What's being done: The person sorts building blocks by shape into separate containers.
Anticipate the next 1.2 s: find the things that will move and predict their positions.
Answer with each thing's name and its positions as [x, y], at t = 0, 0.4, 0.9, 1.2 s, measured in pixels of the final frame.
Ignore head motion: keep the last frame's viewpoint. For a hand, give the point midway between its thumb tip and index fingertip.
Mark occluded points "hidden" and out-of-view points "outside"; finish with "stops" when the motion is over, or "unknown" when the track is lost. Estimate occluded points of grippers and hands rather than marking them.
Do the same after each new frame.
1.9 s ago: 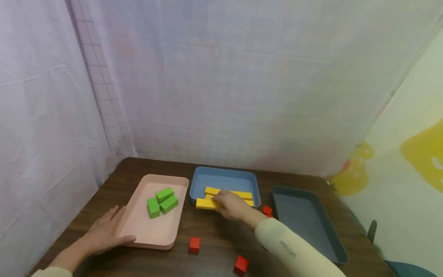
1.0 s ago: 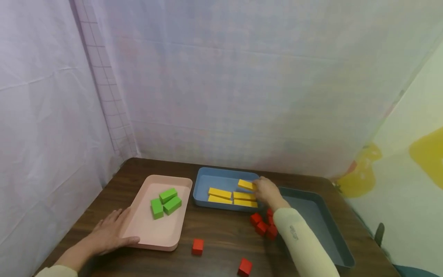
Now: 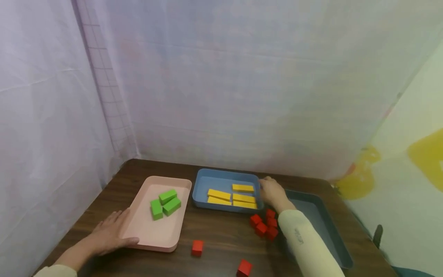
left hand: [142, 221] [142, 220] [157, 214] unknown
right hand: [263, 185] [268, 187] [269, 192] unknown

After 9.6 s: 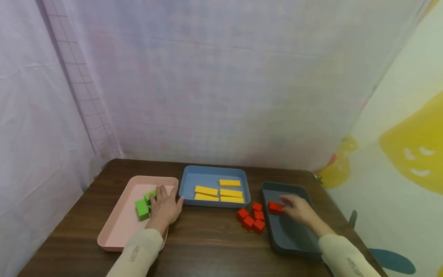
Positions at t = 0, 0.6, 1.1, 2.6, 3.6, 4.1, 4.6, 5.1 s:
red cube: [248, 222] [248, 222] [248, 222] [244, 223] [302, 203] [291, 209] stops
left hand: [187, 190] [162, 190] [140, 203] unknown
right hand: [285, 202] [274, 201] [264, 207] [250, 220] [306, 202] [297, 208] [294, 205] [289, 197]

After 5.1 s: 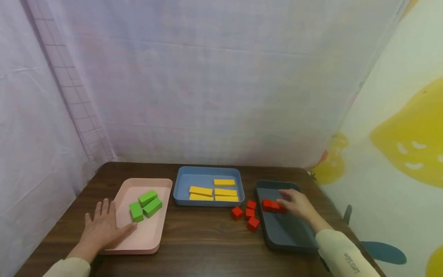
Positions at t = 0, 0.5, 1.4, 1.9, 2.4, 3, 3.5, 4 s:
red cube: [237, 212] [237, 212] [237, 212] [235, 212] [234, 214] [235, 204] [283, 184] [300, 203]
right hand: [283, 194] [269, 198] [244, 208] [240, 213] [240, 213] [243, 201] [289, 183] [304, 201]

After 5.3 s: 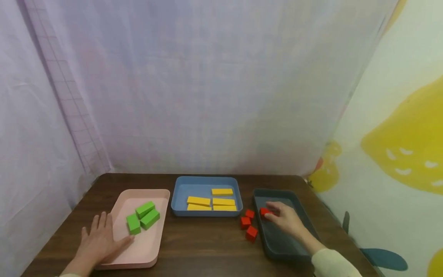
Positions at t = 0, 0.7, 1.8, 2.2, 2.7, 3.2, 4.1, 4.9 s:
red cube: [251, 232] [251, 232] [249, 230] [269, 216] [272, 222] [269, 221] hidden [270, 221]
right hand: [270, 207] [256, 224] [255, 225] [274, 211] [277, 218] [271, 214] [250, 223] [248, 227]

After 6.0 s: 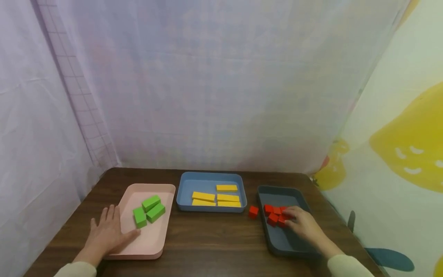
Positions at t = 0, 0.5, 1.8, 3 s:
red cube: [253, 211] [253, 211] [262, 205] [293, 226]
right hand: [288, 214] [273, 207] [270, 203] unknown

